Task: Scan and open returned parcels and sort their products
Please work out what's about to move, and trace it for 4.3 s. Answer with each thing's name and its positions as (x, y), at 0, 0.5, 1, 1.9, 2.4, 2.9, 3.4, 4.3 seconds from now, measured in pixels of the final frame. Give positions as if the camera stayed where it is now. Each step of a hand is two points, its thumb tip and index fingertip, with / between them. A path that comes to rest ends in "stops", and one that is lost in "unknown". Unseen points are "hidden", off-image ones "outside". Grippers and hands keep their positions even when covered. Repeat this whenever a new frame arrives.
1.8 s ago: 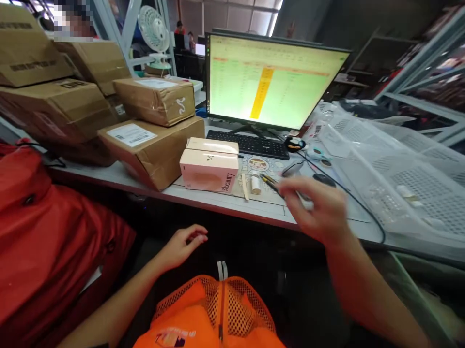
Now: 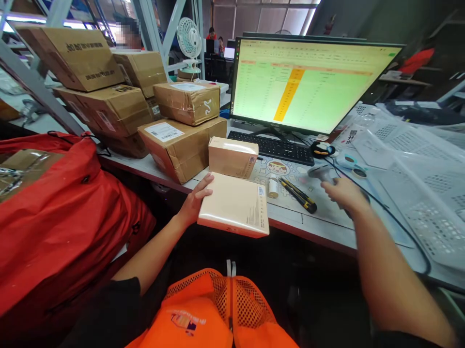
pink product box: (234, 204) (238, 209) (229, 217) (249, 242) (89, 250) hidden hidden hidden
pink product box: (232, 158) (232, 158) (232, 158) (232, 158) (232, 158) (232, 158) (238, 158) (239, 167)
gray barcode scanner: (327, 177) (318, 174) (319, 182) (326, 190) stops
black computer mouse: (363, 197) (363, 197) (363, 197) (363, 197) (363, 197) (363, 197) (357, 192) (350, 196)
left hand: (212, 202)/(212, 192) (215, 203)/(217, 196) (210, 204)/(217, 196) (222, 250)/(230, 211) (39, 258)/(55, 228) outside/(2, 235) (228, 158)/(227, 140) (232, 162)/(217, 141)
right hand: (320, 185)/(324, 189) (312, 186)/(322, 192) (317, 189)/(322, 182) (269, 260)/(263, 218) unknown

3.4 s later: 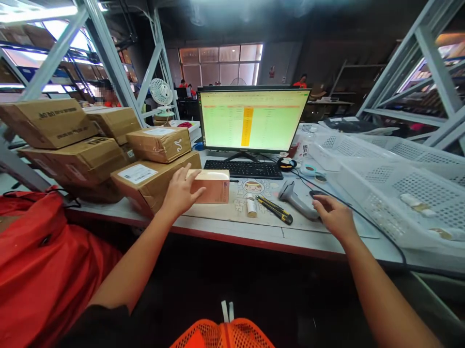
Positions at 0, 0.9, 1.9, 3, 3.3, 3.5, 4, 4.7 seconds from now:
pink product box: (211, 187) (212, 196) (216, 206) (205, 199) stops
left hand: (201, 188)/(198, 171) (205, 191)/(190, 174) (198, 183)/(201, 188) (196, 202)/(184, 195) (196, 203)/(181, 198) stops
right hand: (311, 201)/(310, 198) (316, 202)/(318, 193) (313, 202)/(318, 193) (318, 201)/(318, 193) (319, 200)/(318, 193) (319, 201)/(319, 194) (319, 201)/(319, 193) (276, 176)/(274, 173)

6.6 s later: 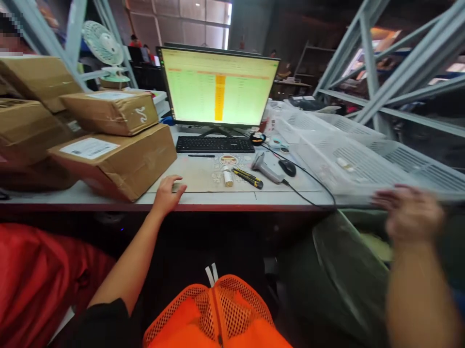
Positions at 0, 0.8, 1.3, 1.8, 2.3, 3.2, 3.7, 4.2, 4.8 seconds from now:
small white-capped bottle: (228, 177) (226, 173) (224, 155) (228, 157) (227, 157) (227, 158) (227, 157) (227, 156) (219, 147)
left hand: (185, 184)/(183, 179) (230, 169)/(230, 164) (229, 159)/(227, 149) (230, 164)/(227, 161) (230, 164)/(228, 161) (230, 164)/(229, 160) (231, 164)/(229, 160) (231, 161)/(228, 160) (222, 149)/(220, 145)

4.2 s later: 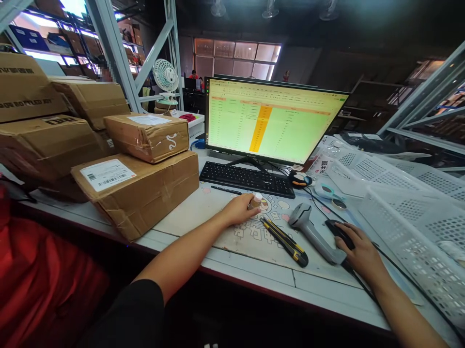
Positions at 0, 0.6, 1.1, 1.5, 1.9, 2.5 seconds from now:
gray barcode scanner: (312, 232) (305, 222) (295, 222) (295, 212) (303, 215) (307, 217)
small white-capped bottle: (255, 202) (248, 190) (250, 193) (244, 190) (253, 198) (252, 199)
left hand: (260, 209)/(255, 205) (251, 192)/(249, 185) (253, 194)/(251, 188) (253, 196)/(251, 191) (255, 209)/(251, 205) (252, 214)/(251, 205)
right hand: (336, 235)/(333, 223) (300, 230)/(308, 220) (291, 233)/(295, 232) (291, 223)/(296, 220) (299, 208)/(304, 203) (263, 189)/(263, 182)

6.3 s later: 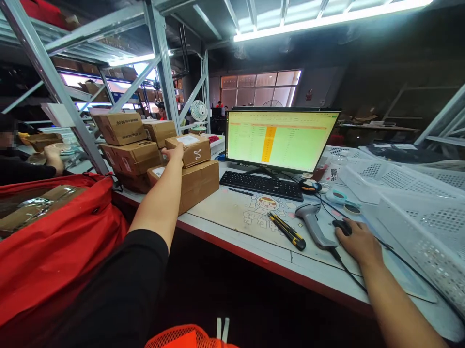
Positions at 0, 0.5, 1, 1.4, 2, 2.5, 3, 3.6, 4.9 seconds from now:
gray barcode scanner: (313, 225) (313, 225) (313, 225) (313, 225) (315, 225) (304, 219) (309, 213) (280, 254) (314, 212)
small taped cardboard parcel: (190, 149) (191, 143) (218, 153) (242, 205) (243, 203) (244, 203) (247, 205) (247, 205) (244, 207)
left hand: (182, 143)/(169, 146) (190, 151)/(171, 146) (203, 166)/(201, 138) (229, 206)/(230, 182) (228, 204)/(215, 181) (227, 206)/(216, 182) (229, 213)/(215, 188) (228, 213)/(217, 189) (223, 212)/(216, 188)
right hand: (336, 225)/(342, 219) (336, 225)/(341, 218) (337, 226)/(342, 219) (338, 228)/(342, 221) (319, 219)/(328, 220) (296, 230)/(305, 235) (301, 218)/(313, 227) (283, 261)/(283, 251) (274, 193)/(277, 196)

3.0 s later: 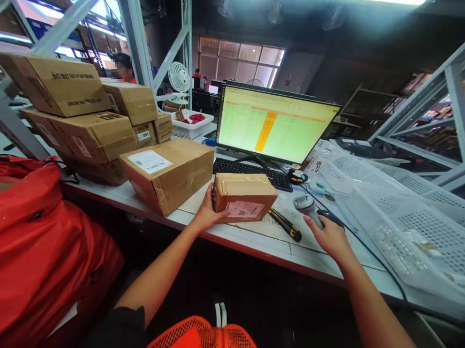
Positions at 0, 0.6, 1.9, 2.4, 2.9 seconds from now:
gray barcode scanner: (308, 208) (289, 253) (307, 204) (307, 204) hidden
yellow and black utility knife: (286, 224) (286, 224) (286, 224) (286, 224) (286, 207)
right hand: (302, 214)/(308, 220) (295, 263)/(290, 249) (268, 184)/(269, 186) (266, 200)/(267, 197) (276, 189)/(266, 188)

